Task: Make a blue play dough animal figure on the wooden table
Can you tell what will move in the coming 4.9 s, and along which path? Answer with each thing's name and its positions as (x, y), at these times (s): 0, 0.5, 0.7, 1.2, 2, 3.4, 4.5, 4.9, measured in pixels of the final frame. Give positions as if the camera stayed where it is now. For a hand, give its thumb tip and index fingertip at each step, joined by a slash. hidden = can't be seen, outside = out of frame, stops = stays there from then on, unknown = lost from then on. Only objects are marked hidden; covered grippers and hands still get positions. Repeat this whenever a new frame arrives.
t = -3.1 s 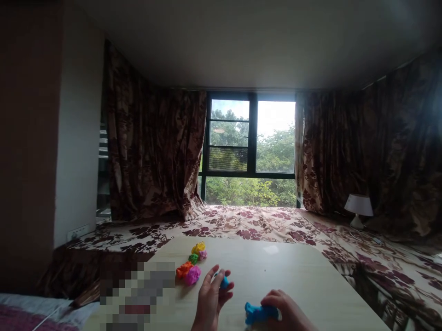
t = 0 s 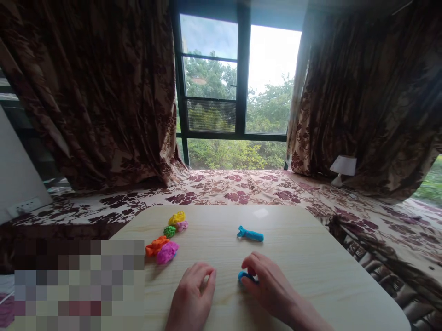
slim blue play dough roll: (246, 277) hidden hidden hidden hidden (234, 315) outside (245, 310)
left hand: (216, 275)/(218, 277) (208, 284)/(214, 278) (208, 288)/(215, 277) (214, 289)/(220, 276) (213, 293)/(219, 281) (214, 294)/(219, 283) (215, 292)/(221, 281) (217, 290)/(223, 278)
right hand: (249, 278)/(245, 273) (241, 318)/(230, 295) (241, 288)/(240, 266) (242, 289)/(240, 267) outside/(222, 321) outside/(229, 288) outside/(221, 322) (249, 316)/(244, 287)

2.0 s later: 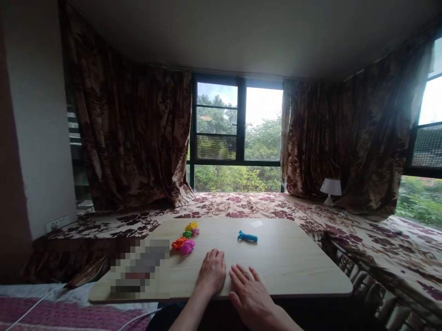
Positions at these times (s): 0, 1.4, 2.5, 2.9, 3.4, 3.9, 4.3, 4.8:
slim blue play dough roll: hidden (236, 270) (233, 279) (242, 269) (238, 263) (241, 263) (247, 256) (255, 262)
teardrop-shaped blue play dough piece: hidden hidden hidden hidden hidden hidden (234, 261) (210, 243)
left hand: (223, 260)/(226, 257) (223, 261)/(227, 258) (224, 261)/(227, 258) (225, 258)/(229, 254) (238, 263)/(241, 260) (234, 259)/(236, 266) (232, 261)/(233, 265) (210, 246)/(212, 241)
right hand: (233, 289)/(229, 270) (232, 275)/(233, 258) (232, 291)/(229, 269) (245, 270)/(242, 258) (241, 269)/(237, 261) (237, 265)/(234, 266) (245, 258)/(242, 257) (253, 263)/(250, 258)

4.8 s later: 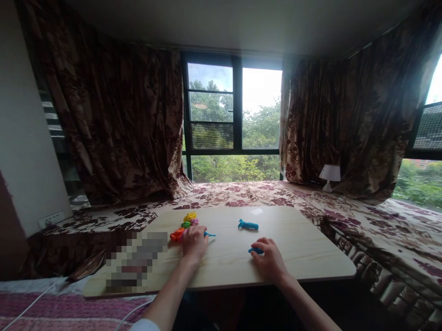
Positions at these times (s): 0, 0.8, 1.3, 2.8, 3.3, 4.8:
slim blue play dough roll: (256, 250) (249, 264) (248, 267) (246, 254) (244, 262) (246, 262)
left hand: (208, 236)/(210, 231) (226, 255)/(223, 244) stops
right hand: (254, 251)/(251, 247) (250, 274)/(246, 256) (251, 284)/(246, 263) (241, 256)/(243, 243) (242, 273)/(243, 254) (239, 279)/(239, 256)

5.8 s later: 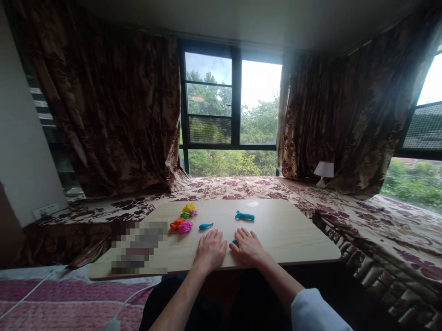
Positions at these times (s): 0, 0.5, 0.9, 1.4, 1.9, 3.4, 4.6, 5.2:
slim blue play dough roll: (237, 242) (236, 241) (246, 241) (244, 246) (239, 247) (234, 251) (246, 257) (238, 273)
left hand: (225, 241)/(222, 234) (223, 241)/(223, 234) (238, 240)/(239, 234) (238, 248)/(241, 245) (218, 247)/(222, 245) (217, 248)/(222, 242) (234, 260)/(239, 254) (235, 277)/(239, 272)
right hand: (230, 246)/(234, 233) (232, 245)/(231, 237) (257, 239)/(253, 231) (252, 245)/(246, 241) (245, 255)/(240, 244) (240, 265)/(236, 247) (252, 259)/(247, 246) (245, 278)/(240, 273)

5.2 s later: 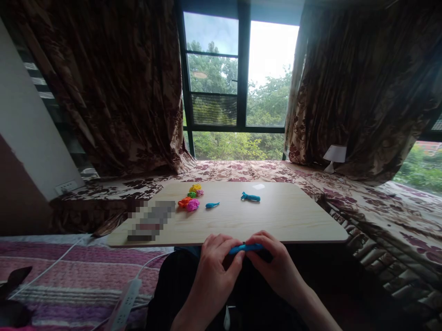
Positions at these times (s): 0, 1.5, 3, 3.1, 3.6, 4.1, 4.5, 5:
slim blue play dough roll: (245, 248) (254, 252) (264, 225) (258, 224) (249, 226) (250, 225) hidden hidden
small tapered blue play dough piece: hidden (231, 254) (220, 211) (217, 211) stops
left hand: (242, 252)/(246, 247) (242, 250)/(244, 256) (219, 215)/(221, 213) (220, 218)/(223, 217) (219, 220)/(223, 220) stops
right hand: (252, 253)/(247, 249) (252, 256)/(247, 255) (266, 225)/(259, 221) (261, 224)/(253, 221) (252, 224)/(245, 225) (254, 225)/(245, 223) (242, 232)/(239, 220) (241, 232)/(240, 222)

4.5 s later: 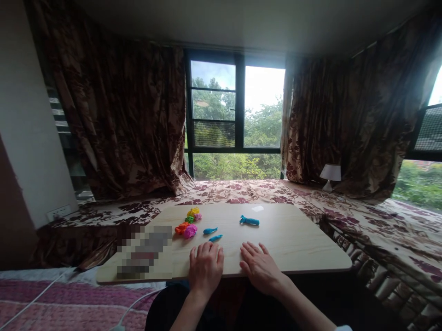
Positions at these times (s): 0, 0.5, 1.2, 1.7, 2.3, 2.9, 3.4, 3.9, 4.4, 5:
slim blue play dough roll: hidden hidden hidden (255, 262) (254, 261) (252, 257) (253, 254) (248, 250) (252, 254) (247, 257)
left hand: (221, 251)/(223, 250) (220, 252)/(223, 252) (220, 252)/(221, 251) (219, 252)/(221, 250) (219, 252)/(221, 250) (219, 252)/(221, 249) (221, 251)/(222, 249) (222, 252)/(223, 249) (245, 254)/(247, 255) (236, 254)/(241, 248)
right hand: (242, 262)/(239, 249) (240, 263)/(239, 251) (236, 256)/(241, 244) (240, 283)/(244, 259) (240, 281)/(244, 258) (236, 267)/(240, 250) (262, 258)/(253, 248) (251, 262)/(248, 247) (265, 250)/(256, 238) (253, 272)/(251, 253)

